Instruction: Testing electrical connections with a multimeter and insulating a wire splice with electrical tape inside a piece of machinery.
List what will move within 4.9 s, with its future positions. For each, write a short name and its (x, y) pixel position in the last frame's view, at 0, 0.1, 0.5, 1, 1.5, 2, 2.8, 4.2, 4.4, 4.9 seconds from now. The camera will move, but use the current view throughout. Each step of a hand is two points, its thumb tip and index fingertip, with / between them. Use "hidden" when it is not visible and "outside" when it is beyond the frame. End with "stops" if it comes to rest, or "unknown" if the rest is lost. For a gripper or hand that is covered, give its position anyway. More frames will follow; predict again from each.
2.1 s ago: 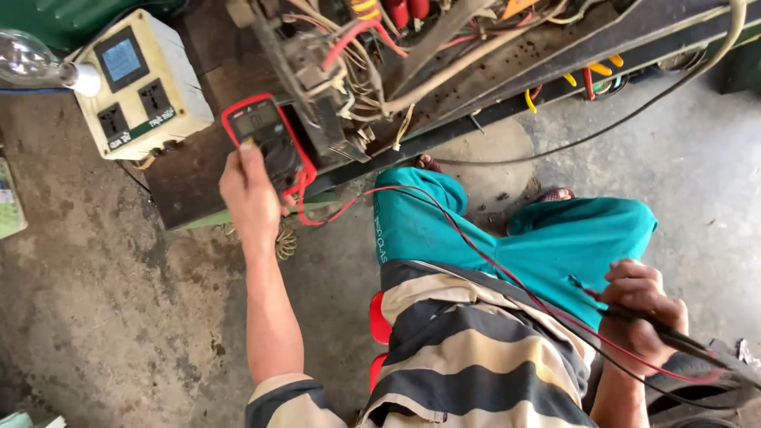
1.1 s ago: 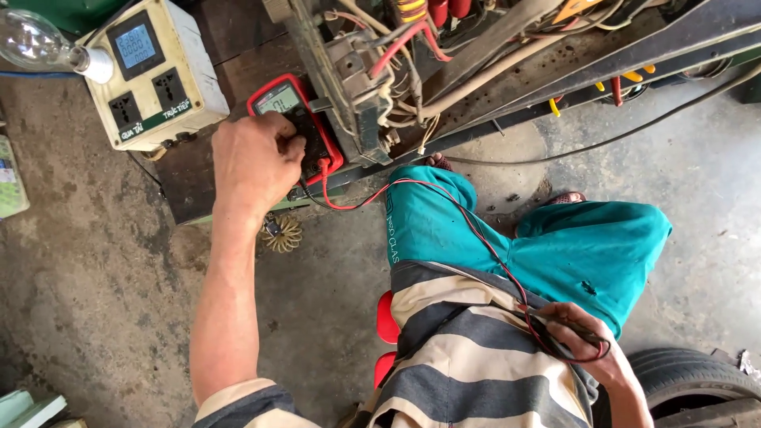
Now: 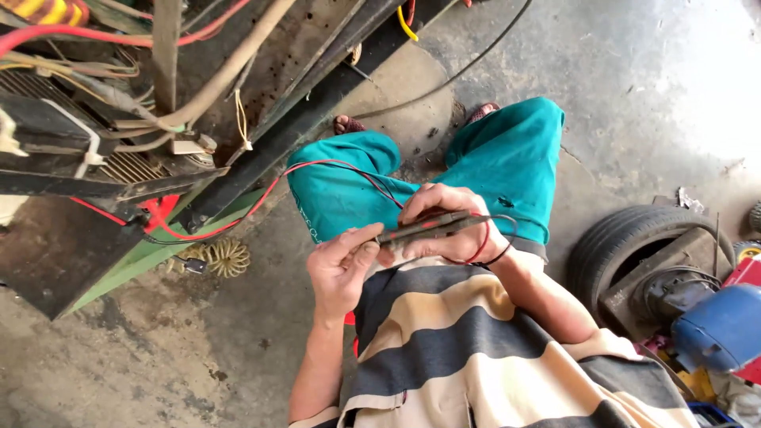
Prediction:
red digital multimeter: (133, 214) (133, 214) (133, 214) (133, 214) (133, 214) (133, 214) (133, 214) (161, 196) (145, 214) (145, 214)
pair of red and black test probes: (426, 229) (418, 227) (366, 234) (445, 219) (442, 224) (436, 220) (430, 227) (299, 275) (294, 277) (378, 265)
left hand: (377, 246)/(382, 232) (371, 242)/(375, 229) (321, 256)/(332, 252) (411, 265)/(402, 257) (387, 237)/(379, 214) (399, 238)/(389, 217) (374, 236)/(378, 232) (280, 288)/(279, 283) (271, 295)/(269, 288) (319, 278)/(329, 278)
right hand: (404, 259)/(410, 218) (407, 267)/(398, 221) (499, 198)/(502, 206) (432, 215)/(408, 222) (430, 236)/(439, 224) (418, 225)/(425, 216) (410, 244)/(402, 218) (196, 203)/(198, 207) (153, 244)/(120, 237) (430, 252)/(399, 285)

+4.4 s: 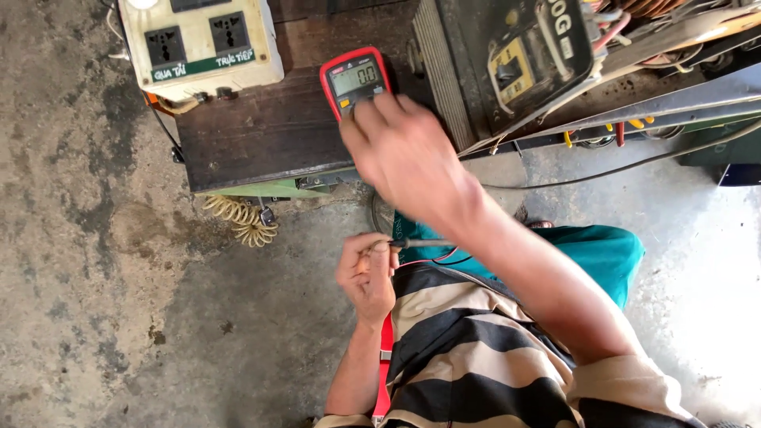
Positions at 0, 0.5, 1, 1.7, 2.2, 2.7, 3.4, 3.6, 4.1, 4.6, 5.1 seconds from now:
pair of red and black test probes: (416, 244) (510, 275) (539, 246) outside hidden hidden (673, 164) (667, 163) (670, 167) (668, 166) (663, 160)
thin wire pair with white connector: (497, 143) (497, 143) (497, 143) (482, 87) (453, 101) (449, 123) (464, 124) stops
left hand: (383, 247)/(385, 241) (474, 255)/(479, 260) (506, 244)/(507, 253) (484, 116)/(478, 107) (447, 129)/(458, 121) (438, 143)/(452, 141) (448, 143)/(461, 144) (447, 147)/(459, 146) (451, 143)/(465, 141) stops
right hand: (366, 139)/(353, 115) (553, 289)/(491, 305) (544, 228)/(509, 212) outside unknown

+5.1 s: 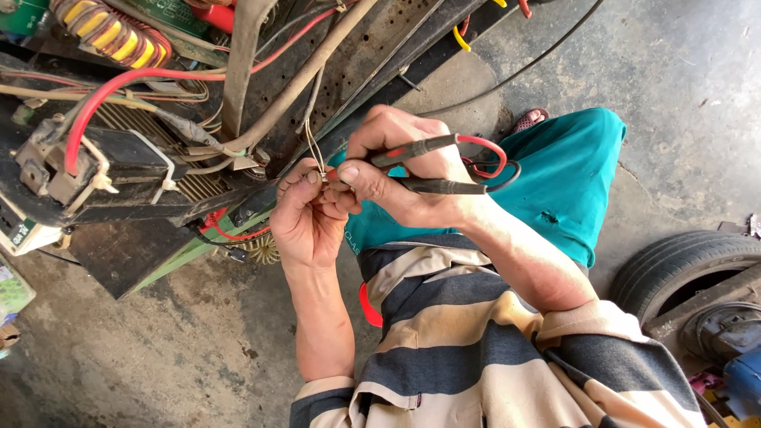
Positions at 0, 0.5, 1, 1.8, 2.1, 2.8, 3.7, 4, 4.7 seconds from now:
pair of red and black test probes: (414, 168) (406, 174) (397, 153) (402, 165) (403, 168) (409, 168) (406, 153) (406, 169) (408, 170)
right hand: (343, 166)/(350, 168) (334, 170)/(340, 149) (327, 151)/(340, 141) (328, 158)/(338, 147) (330, 160)/(340, 150) (334, 159)/(343, 151) (333, 154)/(346, 146) (330, 163)/(343, 155) (333, 166)/(345, 159)

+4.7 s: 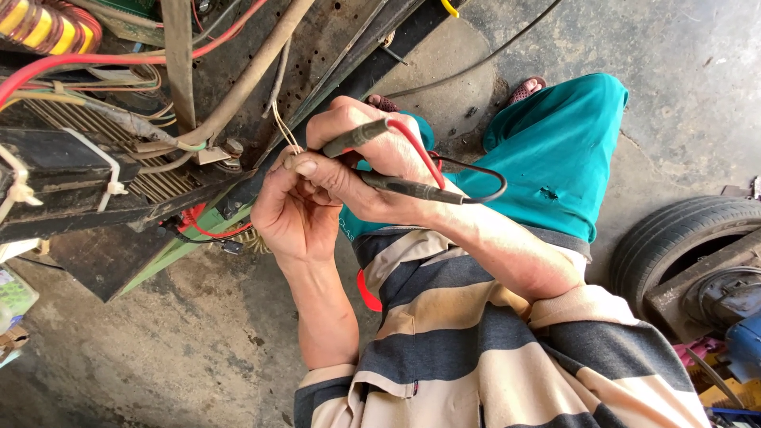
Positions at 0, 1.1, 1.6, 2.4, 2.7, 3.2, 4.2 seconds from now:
pair of red and black test probes: (383, 162) (387, 163) (389, 166) (386, 171) (385, 175) (387, 175) (483, 102)
thin wire pair with white connector: (284, 125) (281, 130) (284, 132) (288, 133) (289, 133) (299, 138) (259, 135)
left hand: (288, 168)/(293, 161) (292, 169)/(292, 179) (301, 173)/(296, 180) (297, 174)/(298, 173) (297, 173)/(297, 173) (301, 175)/(303, 171) (275, 171)/(288, 156)
right hand: (299, 164)/(312, 155) (306, 167)/(316, 155) (310, 167)/(320, 155) (307, 171)/(314, 158) (306, 170)/(312, 161) (309, 170)/(313, 167) (460, 83)/(443, 102)

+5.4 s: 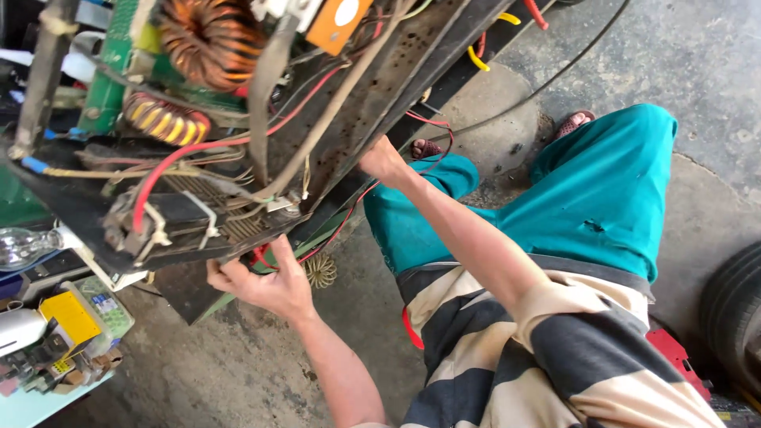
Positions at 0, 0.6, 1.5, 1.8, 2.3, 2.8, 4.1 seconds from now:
thin wire pair with white connector: (306, 176) (306, 176) (310, 187) (309, 178) (320, 179) hidden (355, 107)
left hand: (271, 226)/(225, 234) (271, 244)/(236, 252) (256, 259)/(145, 209) (249, 256)/(165, 200) (229, 258)/(113, 206) (253, 267)/(158, 199) (251, 275)/(171, 218)
right hand: (343, 155)/(343, 160) (370, 201)/(367, 196) (318, 196)/(328, 191) (328, 190)/(335, 182) (365, 191)/(370, 184) (343, 193)/(365, 186) (322, 197)/(332, 188)

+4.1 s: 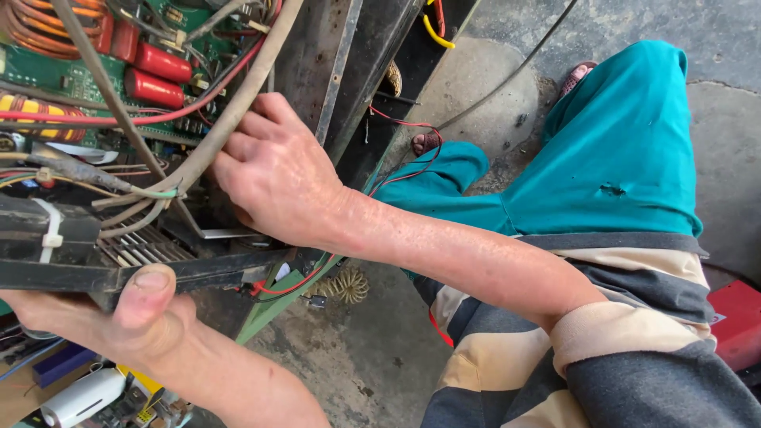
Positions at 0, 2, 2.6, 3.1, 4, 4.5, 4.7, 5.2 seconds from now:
thin wire pair with white connector: (269, 86) hidden hidden (233, 153) (253, 172) (265, 162) (260, 167) (272, 146)
left hand: (136, 272)/(2, 221) (232, 165)/(214, 151) (226, 117)/(218, 130) (218, 153)/(216, 153) (251, 164)/(231, 162) (244, 168)/(248, 159) (239, 173)/(244, 165) (276, 147)/(274, 148)

